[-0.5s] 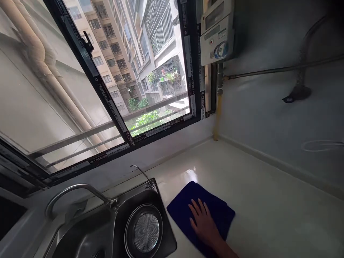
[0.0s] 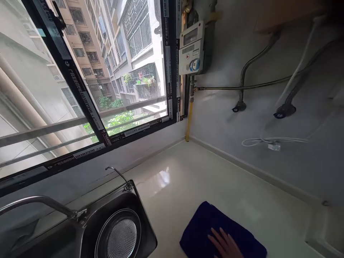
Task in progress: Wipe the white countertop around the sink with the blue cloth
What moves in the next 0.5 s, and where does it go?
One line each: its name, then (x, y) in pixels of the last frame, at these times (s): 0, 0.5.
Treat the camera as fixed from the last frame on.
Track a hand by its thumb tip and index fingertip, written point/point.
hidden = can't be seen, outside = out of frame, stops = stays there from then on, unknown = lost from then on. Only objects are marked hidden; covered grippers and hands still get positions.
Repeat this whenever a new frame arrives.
blue cloth: (220, 235) (252, 236)
right hand: (216, 255)/(207, 237) (246, 238)/(247, 223)

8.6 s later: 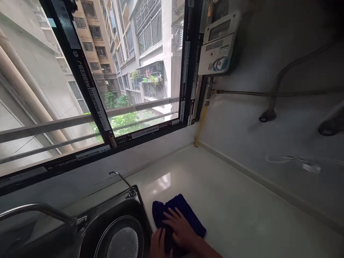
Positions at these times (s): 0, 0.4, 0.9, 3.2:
blue cloth: (177, 221) outside outside (255, 243)
left hand: (166, 249)/(164, 231) outside/(172, 257) outside/(176, 257) (155, 217)/(154, 208)
right hand: (178, 239)/(162, 224) outside/(185, 249) outside (239, 239)/(240, 223)

